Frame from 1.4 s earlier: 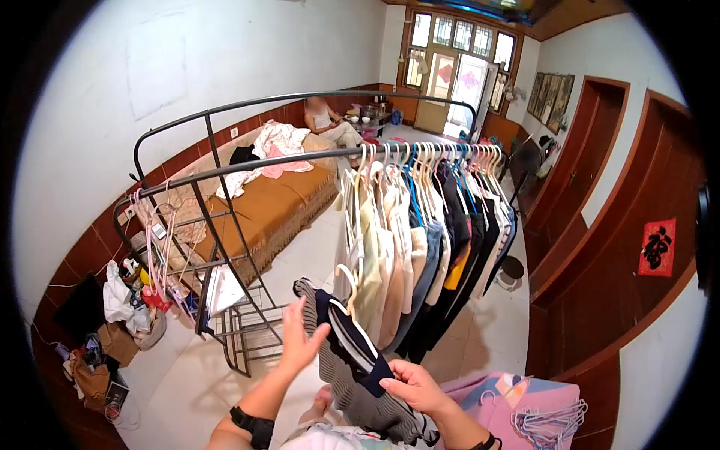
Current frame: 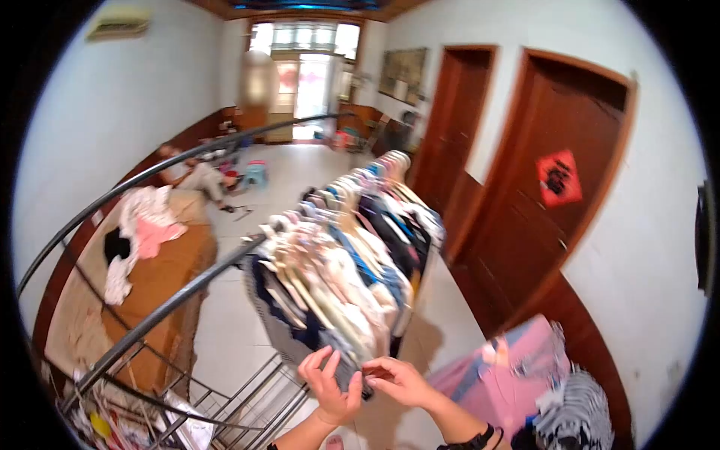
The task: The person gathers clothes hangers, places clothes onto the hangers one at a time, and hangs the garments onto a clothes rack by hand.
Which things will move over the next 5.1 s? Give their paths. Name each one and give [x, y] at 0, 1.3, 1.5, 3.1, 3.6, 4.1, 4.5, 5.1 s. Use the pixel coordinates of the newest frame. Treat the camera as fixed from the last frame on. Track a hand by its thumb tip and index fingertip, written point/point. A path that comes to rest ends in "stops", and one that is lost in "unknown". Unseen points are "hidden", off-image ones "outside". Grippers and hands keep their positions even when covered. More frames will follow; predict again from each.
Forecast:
navy and white wide-striped top: [579, 411] [579, 411] [579, 411] [572, 443] [574, 439] [540, 442] [462, 430] [501, 390]
left hand: [353, 372]/[337, 354] [592, 425]/[595, 420] [588, 428]/[597, 417] outside outside/[600, 436] [539, 446]/[541, 443] [531, 412]/[526, 413] [557, 345]/[555, 345]
right hand: [369, 378]/[361, 364] outside outside/[587, 449] outside/[602, 449] outside [552, 445]/[553, 437] [527, 417]/[527, 409] [557, 341]/[553, 341]

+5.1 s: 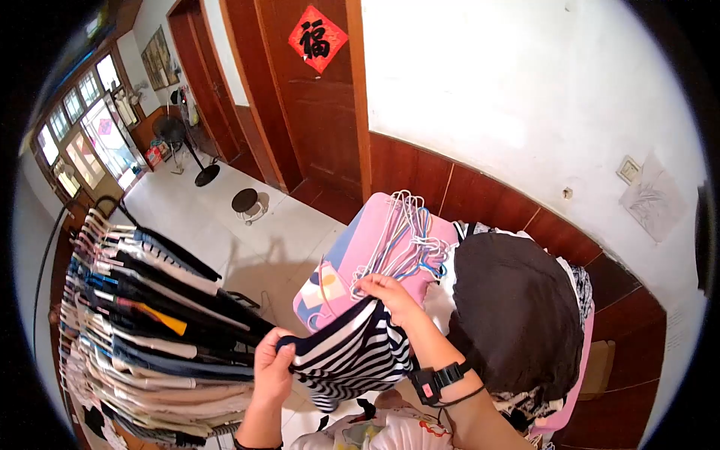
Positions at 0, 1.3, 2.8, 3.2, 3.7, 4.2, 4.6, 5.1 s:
navy and white wide-striped top: [349, 358] [379, 307] [357, 360] [362, 357] [338, 387] outside outside outside
white plastic hanger: hidden [384, 255] [362, 289] [342, 291] [352, 270] [290, 383] [265, 424] [265, 447]
bunch of pastel hangers: [403, 245] [400, 259] [380, 289] [384, 287] [374, 292] stops
left hand: [294, 343]/[294, 342] [349, 323]/[352, 322] [329, 392]/[334, 387] [334, 383]/[338, 380] [294, 394]/[298, 393] [220, 438]/[225, 436] outside outside
right hand: [361, 285]/[358, 285] [376, 288]/[377, 289] [385, 294]/[377, 289] [361, 305]/[354, 301] [337, 297]/[335, 274] [288, 423]/[270, 384] [262, 439]/[262, 431] outside

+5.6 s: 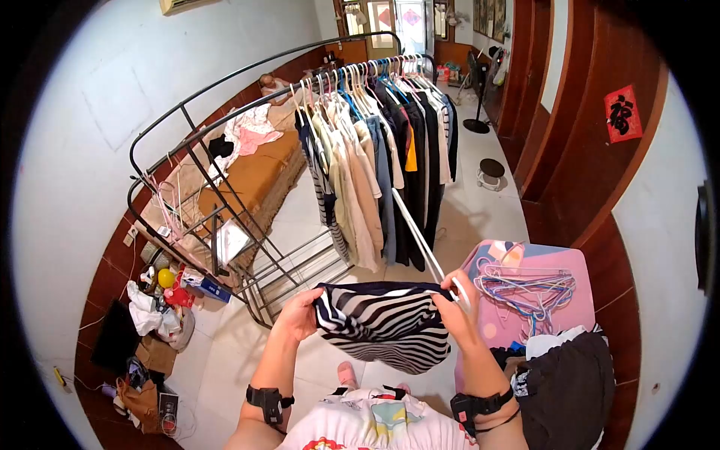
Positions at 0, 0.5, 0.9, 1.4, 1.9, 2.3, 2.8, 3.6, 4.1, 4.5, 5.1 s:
navy and white wide-striped top: [382, 324] [312, 312] [306, 289] [339, 308] [320, 308] [329, 306] [331, 308] [314, 298] [319, 304] [297, 299] [298, 298]
white plastic hanger: [439, 270] [439, 311] [356, 303] [351, 283] [357, 274] [333, 270] [286, 274] [272, 277] [279, 281] [266, 278] [280, 266]
left hand: [321, 284]/[334, 286] [301, 267]/[311, 265] [344, 293]/[353, 286] [354, 287]/[352, 273] [356, 269]/[351, 257] [313, 266]/[308, 252] [278, 270]/[272, 259] [261, 275]/[258, 267] [273, 282]/[270, 280] [265, 279]/[263, 279] [251, 272]/[246, 271]
right hand: [433, 294]/[443, 287] [443, 313]/[432, 302] [354, 309]/[355, 305] [360, 281]/[372, 275] [361, 306]/[359, 298] [385, 294]/[388, 281] [414, 283]/[406, 271] [401, 283]/[388, 263] [359, 251]/[356, 238] [352, 264]/[350, 255] [346, 266]/[351, 258]

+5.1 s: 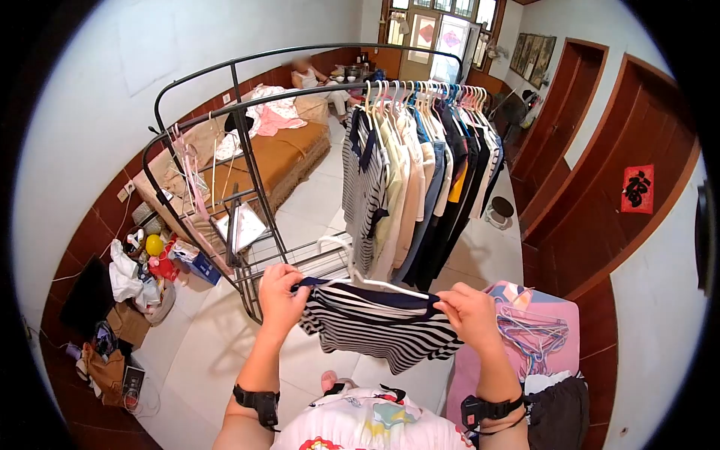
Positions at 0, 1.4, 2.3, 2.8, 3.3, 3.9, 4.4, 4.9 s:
navy and white wide-striped top: [377, 326] [362, 335] [348, 284] [358, 191] [361, 180] [367, 198] [370, 195] [357, 179]
white plastic hanger: [360, 287] [355, 283] [326, 200] [357, 105] [359, 100] [366, 115] [370, 115] [377, 113]
left hand: [313, 284]/[308, 282] [311, 282]/[310, 275] [297, 261]/[294, 245] [338, 242]/[339, 232] [354, 195]/[355, 188] [372, 123]/[370, 121] [376, 121]/[375, 115] [374, 227]/[374, 225]
right hand: [438, 302]/[444, 294] [420, 318]/[424, 304] [373, 249]/[371, 253] [370, 150]/[366, 152] [369, 140]/[371, 147] [371, 154]/[373, 155] [375, 158]/[382, 149] [401, 283]/[409, 281]

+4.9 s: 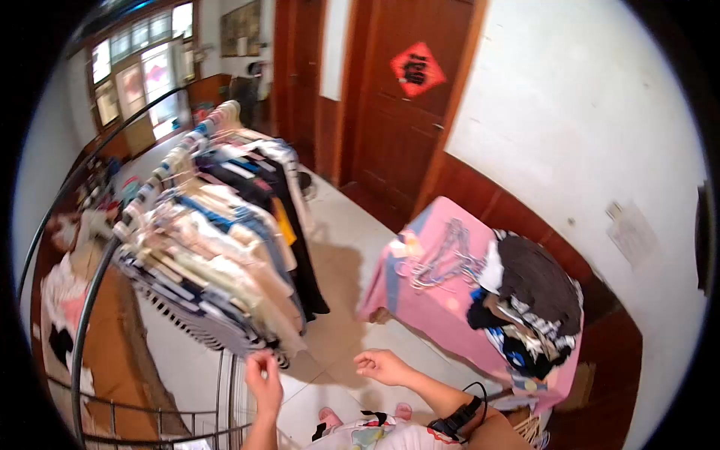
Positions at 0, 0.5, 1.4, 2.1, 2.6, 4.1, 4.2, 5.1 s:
dark brown top: [538, 281] [538, 281] [538, 281] [568, 264] [578, 269] [580, 279] [578, 265] [579, 300]
left hand: [282, 367]/[279, 366] [457, 356]/[453, 357] [536, 299]/[537, 295] [537, 299]/[537, 293] [557, 314]/[555, 311] [575, 248]/[579, 250] [572, 239]/[577, 241] [566, 287]/[559, 278]
right hand: [357, 371]/[356, 359] [489, 354]/[488, 346] [548, 311]/[545, 311] [554, 298]/[553, 297] [547, 287]/[544, 282] [544, 302]/[538, 292] [546, 295]/[540, 286] [573, 318]/[568, 308]

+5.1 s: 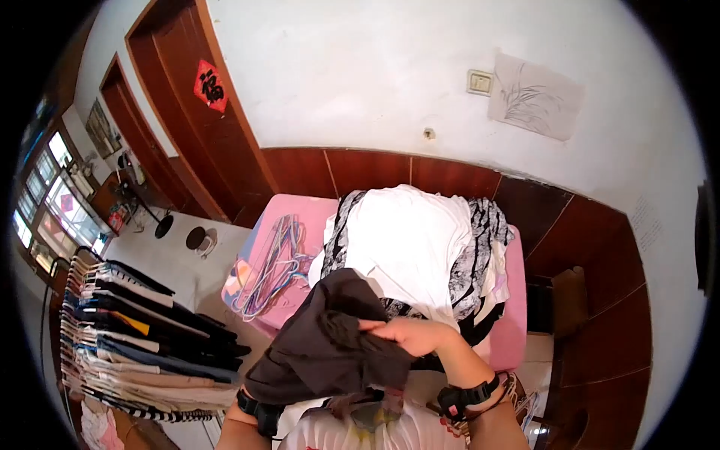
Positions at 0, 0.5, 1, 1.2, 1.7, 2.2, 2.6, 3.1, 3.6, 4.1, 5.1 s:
dark brown top: [332, 343] [286, 350] [254, 378] [235, 388] [191, 419] [203, 406] [211, 398] [171, 424] [184, 430] [204, 415] [202, 424]
left hand: [326, 311]/[334, 287] [291, 350]/[290, 329] [209, 377]/[236, 370] [170, 395]/[186, 370] [165, 413]/[166, 379] [173, 425]/[164, 403] [169, 405]/[166, 399] [153, 408]/[157, 408] [160, 427]/[161, 424] [160, 420]/[154, 409] [184, 402]/[177, 395]
right hand: [380, 349]/[358, 338] [298, 372]/[296, 354] [273, 377]/[265, 342] [281, 357]/[274, 341] [242, 393]/[233, 382] [231, 362]/[224, 359] [221, 351]/[218, 343] [220, 375]/[211, 368] [193, 409]/[181, 401] [219, 364]/[211, 360] [178, 400]/[172, 394]

